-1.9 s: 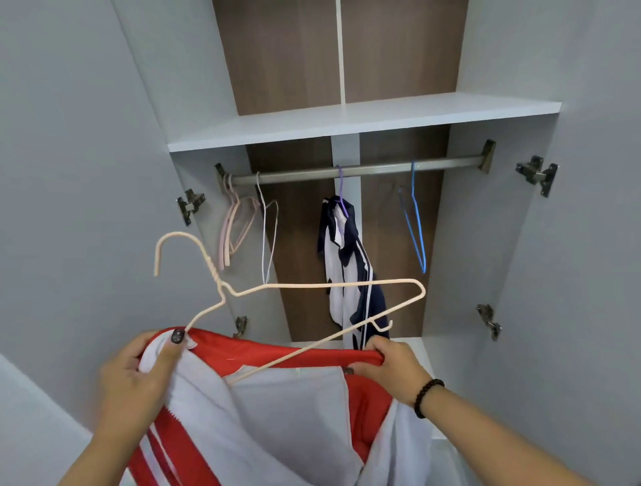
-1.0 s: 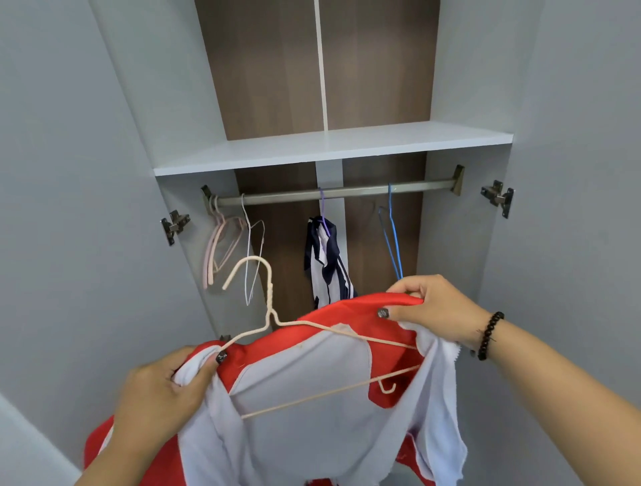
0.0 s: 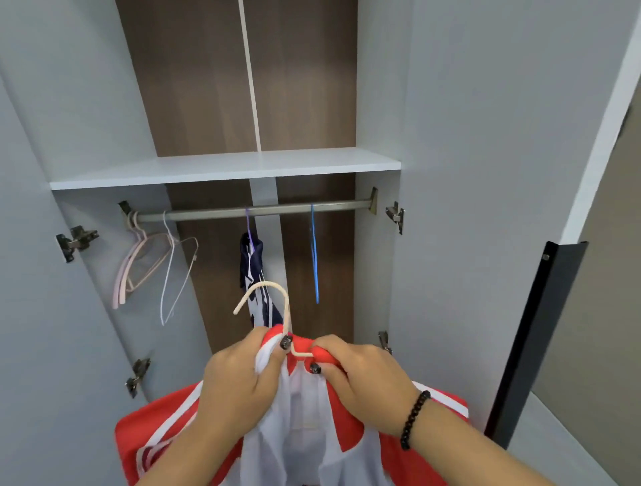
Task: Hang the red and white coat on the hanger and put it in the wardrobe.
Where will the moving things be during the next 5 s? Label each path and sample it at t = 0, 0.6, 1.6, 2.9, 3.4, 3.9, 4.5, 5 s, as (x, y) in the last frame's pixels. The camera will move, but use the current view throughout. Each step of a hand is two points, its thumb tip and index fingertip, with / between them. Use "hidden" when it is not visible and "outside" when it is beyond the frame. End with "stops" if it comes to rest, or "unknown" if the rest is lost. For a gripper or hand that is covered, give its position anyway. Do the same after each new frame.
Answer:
red and white coat: (295, 426) (333, 379) (275, 303) (295, 285) (308, 283) (306, 275) (312, 286) (303, 289)
peach wire hanger: (292, 351) (346, 330) (288, 279) (298, 234) stops
left hand: (285, 341)/(278, 344) (340, 321)/(343, 310) (276, 274)/(279, 283) (276, 288)/(259, 261) (296, 281)/(301, 279) (287, 272)/(284, 284) (290, 301)/(285, 294) (291, 320)/(292, 322)
right hand: (317, 357)/(310, 342) (354, 342)/(342, 339) (285, 283)/(276, 277) (294, 242)/(298, 236) (295, 245)/(300, 235) (307, 284)/(306, 273) (300, 302)/(304, 309) (283, 288)/(300, 286)

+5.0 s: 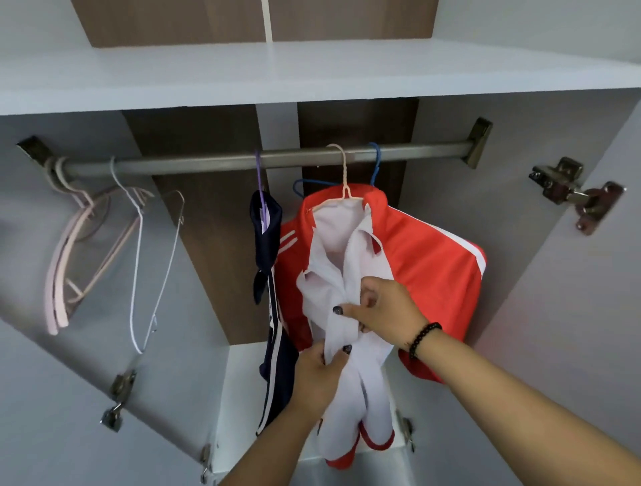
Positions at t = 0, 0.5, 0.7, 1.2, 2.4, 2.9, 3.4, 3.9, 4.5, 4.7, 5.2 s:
red and white coat: (366, 306) (365, 313) (366, 314) (352, 301) (352, 308) (344, 298) (350, 295) (348, 312) (342, 324) (343, 321) (350, 317)
left hand: (344, 349)/(347, 355) (328, 304)/(332, 292) (317, 319)/(324, 305) (333, 435)/(336, 436) (325, 383)/(301, 374) (347, 362)/(342, 360) (352, 338)/(337, 347) (305, 344)/(315, 344) (302, 367)/(312, 347) (304, 364)/(312, 340) (329, 343)/(336, 326)
right hand: (335, 309)/(366, 307) (343, 355)/(358, 366) (351, 341)/(371, 352) (335, 300)/(350, 309) (348, 315)/(345, 316) (365, 301)/(344, 322) (349, 391)/(322, 406) (323, 361)/(312, 352) (333, 379)/(327, 377) (340, 402)/(339, 399) (348, 389)/(344, 384)

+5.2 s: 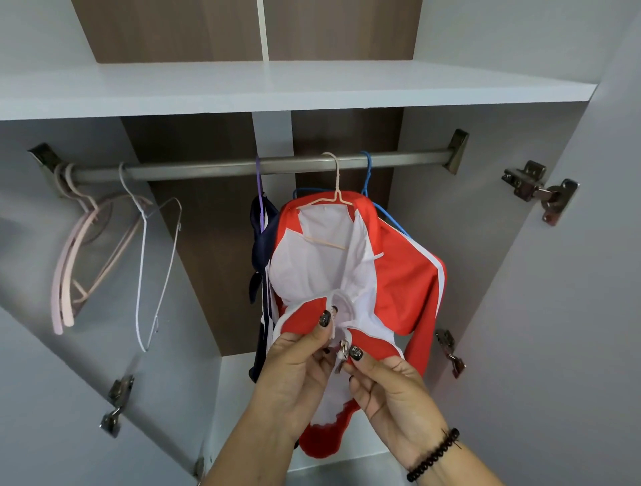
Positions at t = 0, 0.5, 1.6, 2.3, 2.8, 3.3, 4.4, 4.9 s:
red and white coat: (351, 301) (352, 297) (352, 300) (348, 301) (345, 299) (339, 295) (331, 290) (343, 291)
left hand: (333, 323)/(339, 310) (339, 323)/(343, 310) (326, 335)/(336, 327) (328, 347)/(335, 341) (326, 365)/(332, 370) (307, 387)/(308, 383) (264, 388)/(263, 389) (313, 333)/(323, 318)
right hand: (351, 364)/(347, 362) (357, 356)/(353, 337) (344, 358)/(341, 345) (337, 356)/(336, 353) (331, 390)/(332, 396) (326, 371)/(327, 372) (336, 303)/(339, 301) (327, 317)/(330, 320)

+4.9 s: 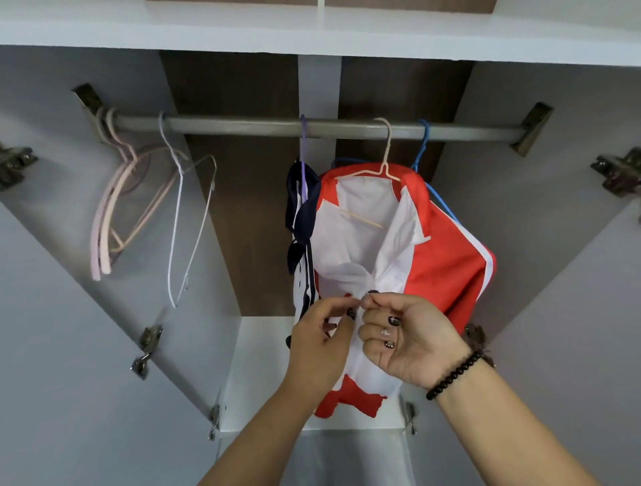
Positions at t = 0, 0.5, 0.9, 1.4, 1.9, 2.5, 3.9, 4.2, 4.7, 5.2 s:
red and white coat: (386, 276) (384, 282) (378, 288) (383, 281) (382, 292) (399, 280) (342, 277) (344, 287) (352, 280) (333, 294)
peach wire hanger: (383, 176) (383, 176) (383, 176) (383, 176) (383, 176) (383, 176) (318, 176) (318, 177) (326, 176) (326, 176)
left hand: (347, 314)/(360, 301) (365, 338)/(362, 337) (313, 363)/(313, 357) (367, 297)/(369, 287) (338, 357)/(339, 356) (368, 244)/(364, 251) (302, 238)/(288, 224) (292, 243)/(291, 224) (287, 251)/(293, 236) (322, 350)/(342, 344)
right hand: (366, 301)/(370, 306) (401, 298)/(414, 299) (386, 250)/(393, 248) (371, 278)/(377, 283) (374, 251)/(378, 255) (377, 229)/(374, 234) (309, 213)/(309, 212) (311, 210)/(307, 224) (325, 240)/(331, 255) (369, 331)/(361, 343)

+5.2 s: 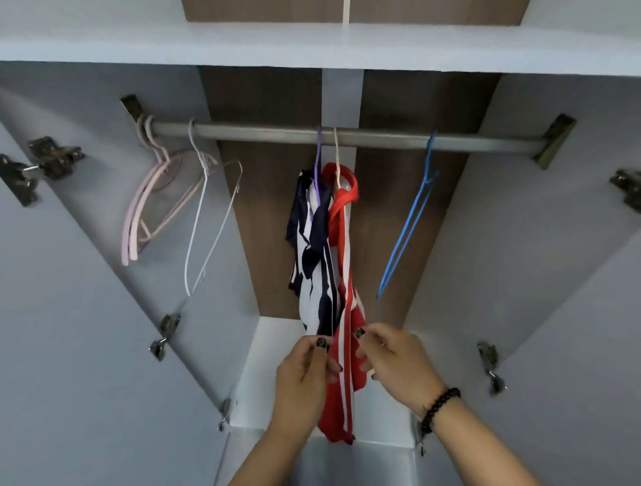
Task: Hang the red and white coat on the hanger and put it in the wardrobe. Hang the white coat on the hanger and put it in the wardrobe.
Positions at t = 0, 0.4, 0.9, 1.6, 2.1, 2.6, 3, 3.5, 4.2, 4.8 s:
left hand: (317, 349)/(336, 344) (345, 450)/(367, 451) outside unknown
right hand: (362, 333)/(353, 344) outside outside unknown

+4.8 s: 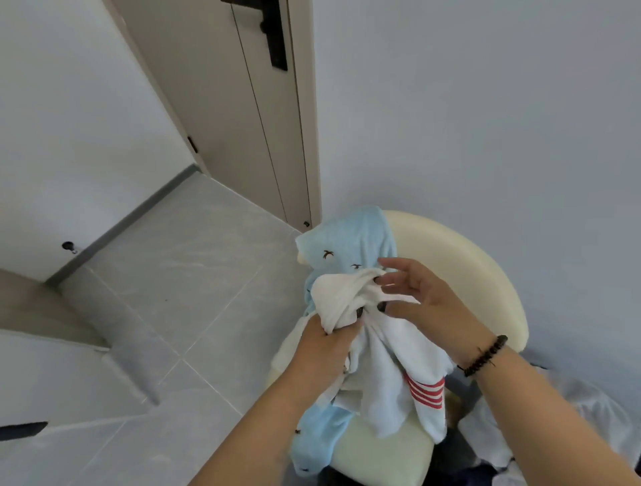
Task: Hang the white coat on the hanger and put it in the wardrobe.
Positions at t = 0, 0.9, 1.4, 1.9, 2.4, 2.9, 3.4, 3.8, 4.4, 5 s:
white coat with red sleeve stripes: (376, 351) (267, 327) outside outside outside outside outside outside outside outside
left hand: (360, 314)/(365, 321) outside outside outside unknown

